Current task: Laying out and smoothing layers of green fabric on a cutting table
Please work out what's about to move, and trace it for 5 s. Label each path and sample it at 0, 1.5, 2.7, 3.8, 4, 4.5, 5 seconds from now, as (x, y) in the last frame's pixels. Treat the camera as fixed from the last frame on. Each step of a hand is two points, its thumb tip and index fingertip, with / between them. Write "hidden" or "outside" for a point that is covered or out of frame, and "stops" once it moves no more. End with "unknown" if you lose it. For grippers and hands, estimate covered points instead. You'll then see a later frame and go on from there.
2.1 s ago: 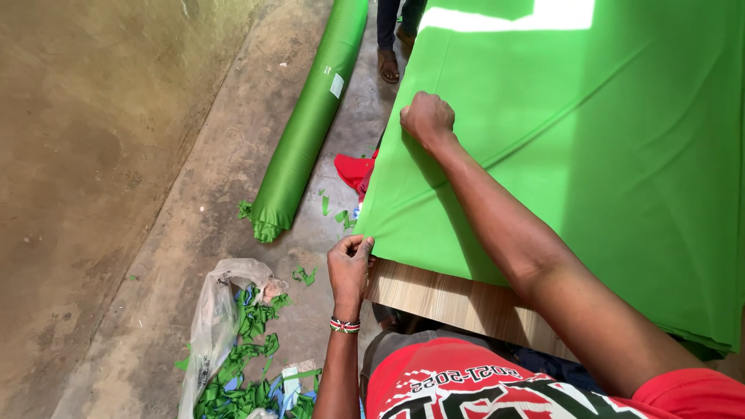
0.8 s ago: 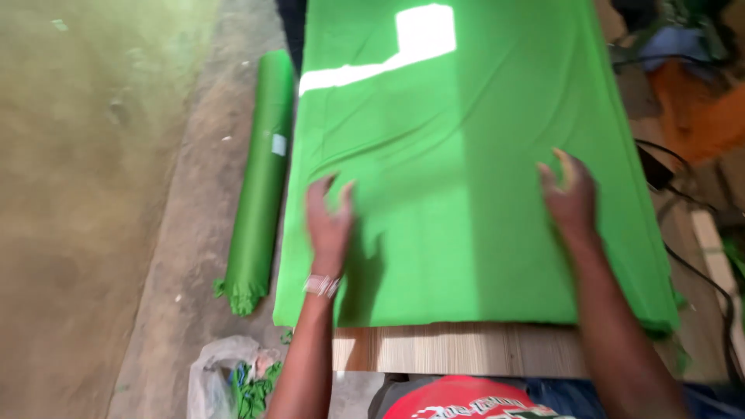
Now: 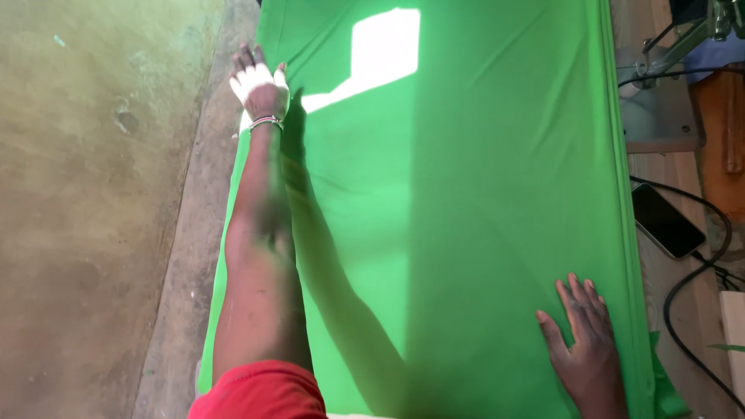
green fabric sheet: (431, 186) (399, 243) (399, 243) (379, 238) (385, 244) (395, 250) (396, 233)
left hand: (281, 72)/(255, 59) (390, 366)/(364, 338) outside/(322, 414) (576, 396)/(607, 371) (573, 393)/(607, 364) (571, 401)/(604, 372) (583, 413)/(614, 388)
right hand: (541, 319)/(560, 282) outside outside outside/(659, 416) outside/(665, 412) (652, 410)/(645, 392) (618, 318)/(630, 312)

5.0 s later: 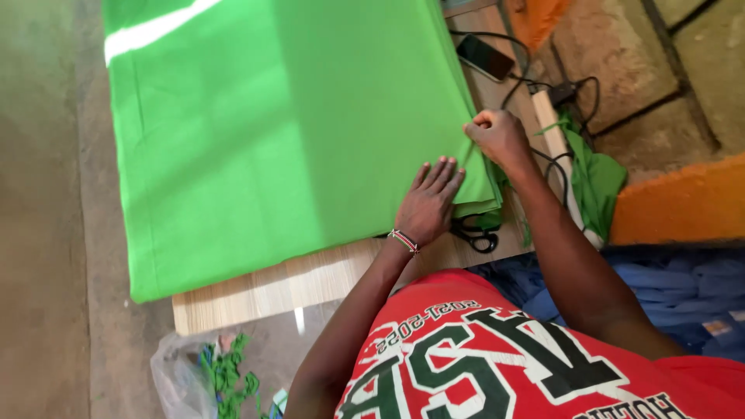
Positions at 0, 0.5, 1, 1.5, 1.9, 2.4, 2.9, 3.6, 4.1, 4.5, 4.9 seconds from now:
green fabric sheet: (285, 116) (299, 105) stops
green fabric sheet: hidden hidden hidden hidden outside outside (10, 231) outside outside (34, 348) (42, 328)
left hand: (454, 200)/(466, 168) (479, 226)/(481, 195) (366, 179)/(366, 161) (274, 217)/(253, 199) (159, 275)/(168, 258) outside outside outside outside outside outside
right hand: (462, 125)/(473, 123) (434, 120)/(434, 90) (496, 200)/(482, 159) (428, 190)/(433, 156) (450, 201)/(474, 176) (236, 236)/(246, 209) outside (102, 414)/(106, 401) outside (240, 416)/(260, 396) (244, 391)/(252, 389)

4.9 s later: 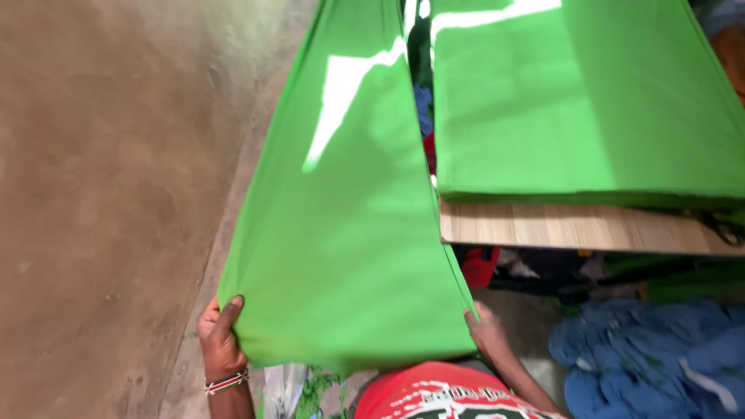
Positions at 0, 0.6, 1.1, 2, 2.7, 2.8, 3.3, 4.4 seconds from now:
green fabric sheet: (349, 186) (361, 168) (381, 136) (394, 133) (410, 123) (404, 121) (415, 121) (402, 146)
left hand: (241, 301)/(237, 297) (285, 263)/(282, 260) (381, 220)/(376, 216) (413, 188)/(411, 190) (385, 213)/(382, 206) (385, 216)/(381, 210) (421, 201)/(413, 197) (421, 212)/(424, 207)
right hand: (465, 308)/(465, 313) (448, 268)/(444, 271) (409, 281)/(420, 287) (423, 260)/(435, 265) (473, 204)/(470, 210) (462, 211)/(461, 218) (459, 210)/(463, 209) (433, 221)/(430, 216)

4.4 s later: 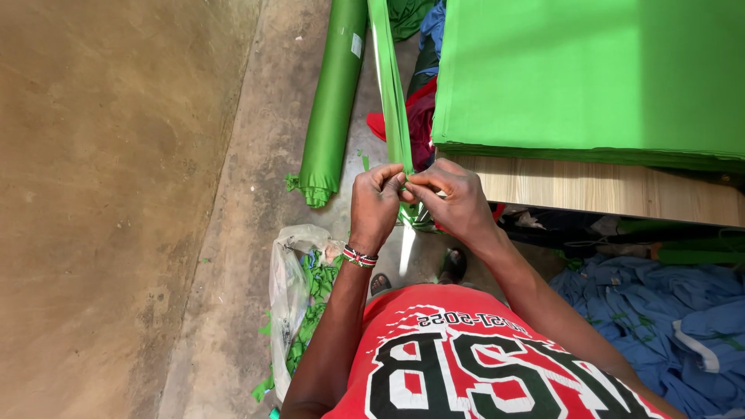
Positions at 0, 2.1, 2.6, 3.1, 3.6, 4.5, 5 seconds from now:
green fabric sheet: (391, 93) (156, 20) (343, 9) outside (638, 5) (610, 53) (593, 75)
right hand: (410, 187)/(407, 182) (404, 190)/(405, 198) (553, 129)/(558, 127) outside outside outside outside

